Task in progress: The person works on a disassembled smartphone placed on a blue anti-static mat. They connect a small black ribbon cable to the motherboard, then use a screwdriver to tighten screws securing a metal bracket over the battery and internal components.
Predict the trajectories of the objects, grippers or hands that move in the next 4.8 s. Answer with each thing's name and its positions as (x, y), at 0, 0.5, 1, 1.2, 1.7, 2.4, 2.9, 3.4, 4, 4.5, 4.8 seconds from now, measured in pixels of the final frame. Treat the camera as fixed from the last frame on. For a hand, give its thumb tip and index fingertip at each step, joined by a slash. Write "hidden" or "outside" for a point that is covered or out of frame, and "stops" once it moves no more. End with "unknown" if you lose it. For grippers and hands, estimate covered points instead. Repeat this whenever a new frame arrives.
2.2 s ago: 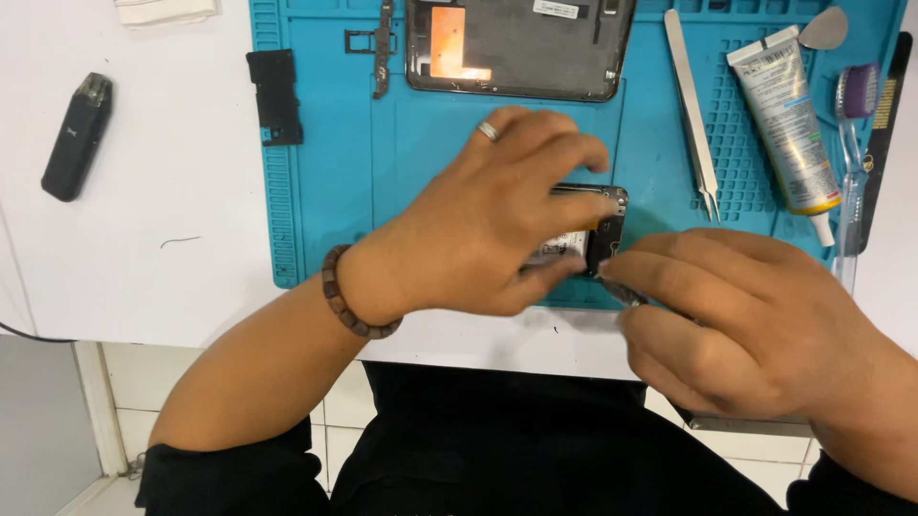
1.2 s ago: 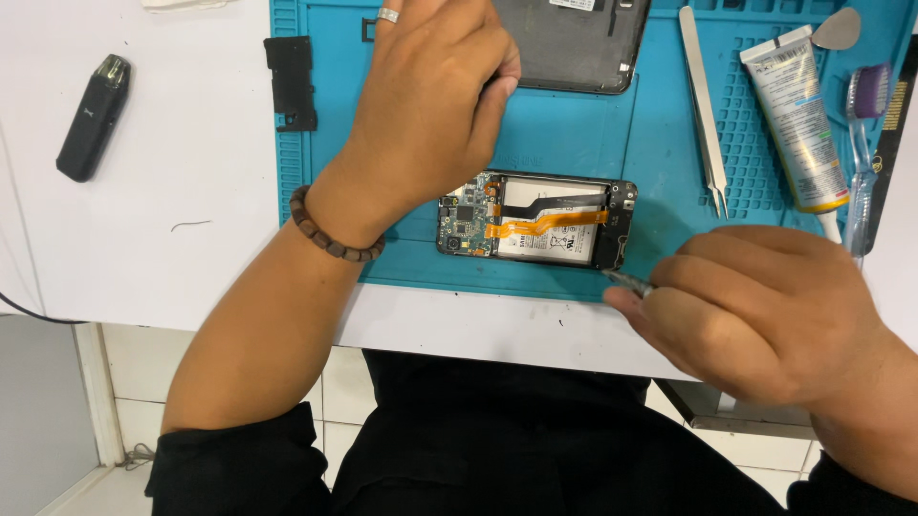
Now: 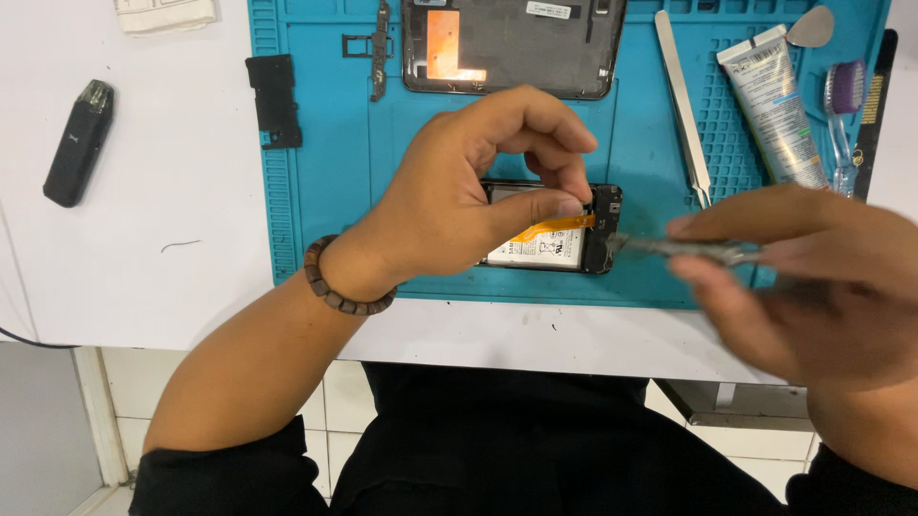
silver precision screwdriver: (710, 252) (738, 224) (722, 240) (740, 234) (678, 224) (645, 224) (649, 230) (674, 224) (797, 197) (785, 200) (783, 215)
left hand: (587, 206)/(584, 152) (587, 215)/(585, 158) (598, 217)/(599, 179) (605, 247)/(620, 197) (584, 251)/(582, 180) (538, 96)/(550, 69) (540, 82)/(572, 93) (570, 89)/(564, 105) (609, 161)/(611, 163) (604, 177)/(609, 182) (605, 176)/(607, 184)
right hand: (678, 277)/(776, 238) (719, 246)/(852, 208) (686, 263)/(786, 243) (703, 259)/(773, 220) (670, 221)/(705, 208) (616, 240)/(692, 223) (673, 220)/(684, 226) (640, 226)/(684, 198) (722, 204)/(875, 179) (748, 200)/(917, 186) (755, 233)/(915, 233)

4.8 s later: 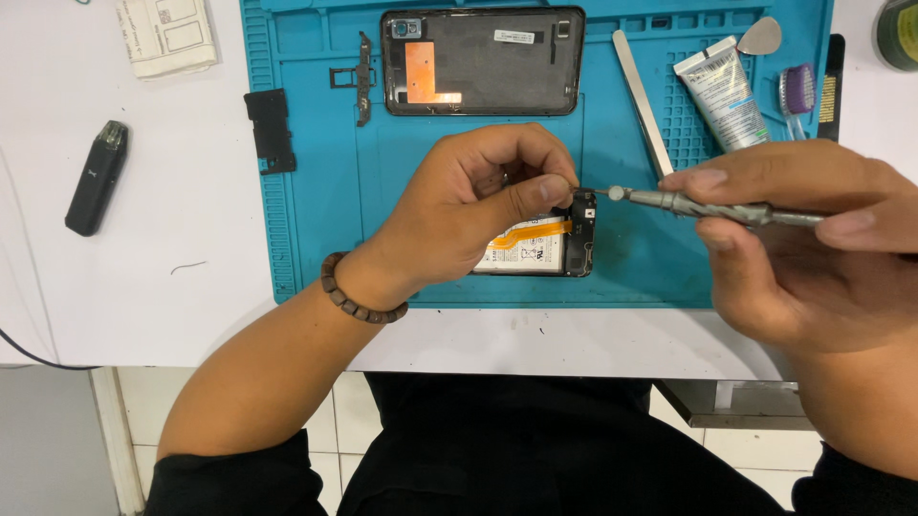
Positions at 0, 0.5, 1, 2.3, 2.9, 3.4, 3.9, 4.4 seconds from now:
silver precision screwdriver: (724, 211) (719, 217) (703, 243) (718, 221) (716, 217) (712, 223) (640, 243) (606, 248)
left hand: (560, 183)/(567, 191) (557, 185)/(566, 190) (572, 195)/(576, 200) (560, 190)/(563, 199) (557, 192)/(562, 197) (574, 203)/(579, 203) (498, 125)/(502, 77) (439, 86)/(449, 78)
right hand: (708, 230)/(828, 219) (704, 244)/(811, 230) (676, 255)/(723, 282) (708, 250)/(807, 239) (708, 243)/(808, 242) (688, 247)/(790, 234) (638, 256)/(658, 239) (614, 257)/(632, 250)

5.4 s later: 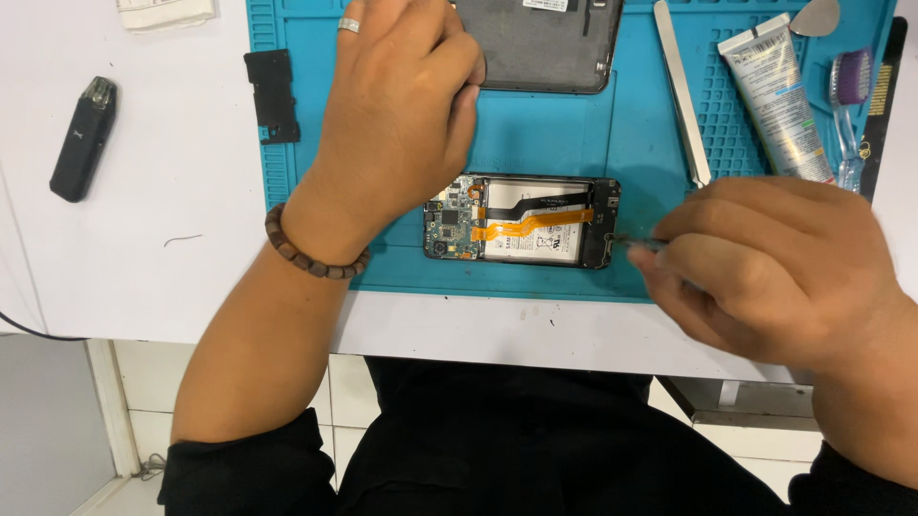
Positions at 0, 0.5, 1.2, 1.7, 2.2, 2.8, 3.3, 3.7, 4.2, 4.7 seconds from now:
silver precision screwdriver: (647, 244) (637, 239) (629, 240) (621, 240) (701, 221) (765, 199) (758, 219) (749, 259) (767, 198) (668, 252)
left hand: (455, 81)/(461, 90) (469, 74)/(468, 88) (467, 81)/(469, 87) (467, 78)/(469, 89) (473, 62)/(471, 76) (580, 175)/(591, 84) (580, 179)/(594, 101) (587, 176)/(594, 102) (619, 198)/(630, 183) (568, 155)/(572, 73)
right hand: (640, 245)/(679, 253) (641, 264)/(667, 234) (626, 244)/(654, 241) (654, 241)/(648, 237) (652, 243)/(703, 189) (722, 210)/(897, 168) (721, 238)/(910, 216) (708, 262)/(755, 270) (702, 221)/(853, 174) (654, 264)/(692, 237)

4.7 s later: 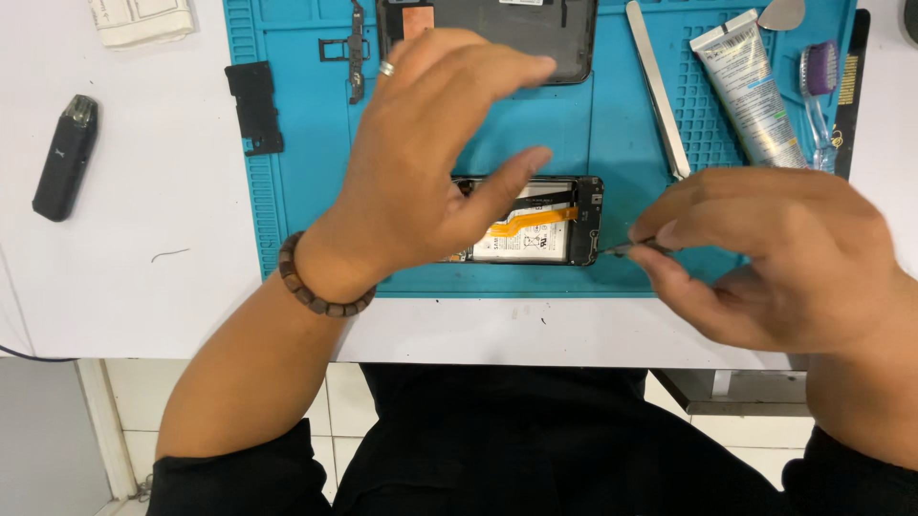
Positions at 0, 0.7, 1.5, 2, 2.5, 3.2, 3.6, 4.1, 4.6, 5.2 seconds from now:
silver precision screwdriver: (648, 245) (612, 262) (630, 276) (625, 268) (626, 271) (646, 224) (715, 181) (721, 131) (728, 130) (728, 150)
left hand: (545, 154)/(546, 74) (425, 51)/(437, 34) (446, 75)/(447, 88) (439, 81)/(442, 88) (442, 76)/(440, 85) (457, 79)/(444, 82) (444, 80)/(443, 87) (445, 63)/(445, 80) (531, 128)/(533, 110) (555, 158)/(533, 92)
right hand: (636, 258)/(671, 230) (607, 280)/(635, 270) (622, 304)/(633, 292) (601, 288)/(659, 278) (610, 283)/(628, 276) (658, 245)/(680, 224) (688, 188)/(751, 153) (703, 128)/(754, 94) (733, 124)/(796, 99) (726, 148)/(808, 128)

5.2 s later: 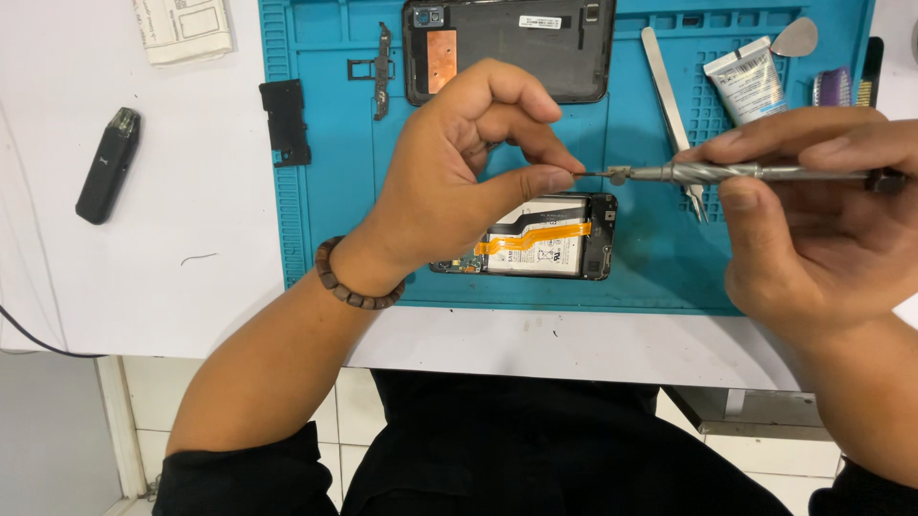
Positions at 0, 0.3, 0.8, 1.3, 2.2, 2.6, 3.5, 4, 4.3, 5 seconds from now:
silver precision screwdriver: (739, 173) (711, 199) (705, 186) (688, 190) (643, 208) (638, 205) (628, 200) (627, 202) (634, 200) (743, 187)
left hand: (571, 178)/(551, 117) (581, 178)/(559, 134) (498, 94)/(502, 66) (434, 81)/(450, 72) (460, 106)/(463, 105) (459, 98)/(462, 104) (549, 163)/(559, 136) (570, 180)/(569, 132) (568, 181)/(572, 137) (568, 186)/(574, 140)
right hand: (736, 171)/(816, 155) (694, 210)/(770, 202) (676, 193)/(721, 143) (655, 190)/(659, 181) (603, 207)/(647, 187) (637, 220)/(604, 205) (624, 204)/(644, 182) (597, 220)/(646, 183) (607, 223)/(654, 183) (687, 192)/(835, 163)

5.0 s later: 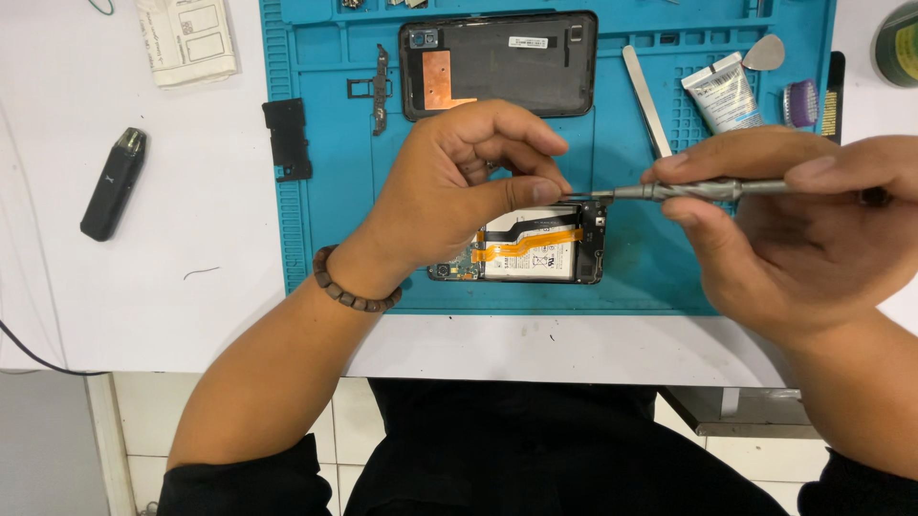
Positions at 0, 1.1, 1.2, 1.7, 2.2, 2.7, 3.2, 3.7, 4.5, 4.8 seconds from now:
silver precision screwdriver: (717, 189) (712, 198) (715, 198) (698, 205) (695, 194) (661, 213) (614, 227) (620, 224) (632, 227) (633, 228)
left hand: (558, 192)/(561, 150) (561, 193)/(563, 153) (562, 195)/(564, 155) (562, 192)/(563, 156) (577, 206)/(580, 166) (473, 88)/(474, 78) (395, 97)/(423, 91) (453, 109)/(456, 120) (450, 119)/(447, 117) (447, 113)/(446, 120)
right hand: (668, 196)/(796, 164) (678, 209)/(799, 185) (679, 208)/(806, 178) (665, 211)/(762, 205) (645, 220)/(746, 175) (634, 223)/(663, 189) (593, 243)/(633, 214) (611, 234)/(639, 212) (599, 223)/(645, 205) (597, 225)/(646, 208)

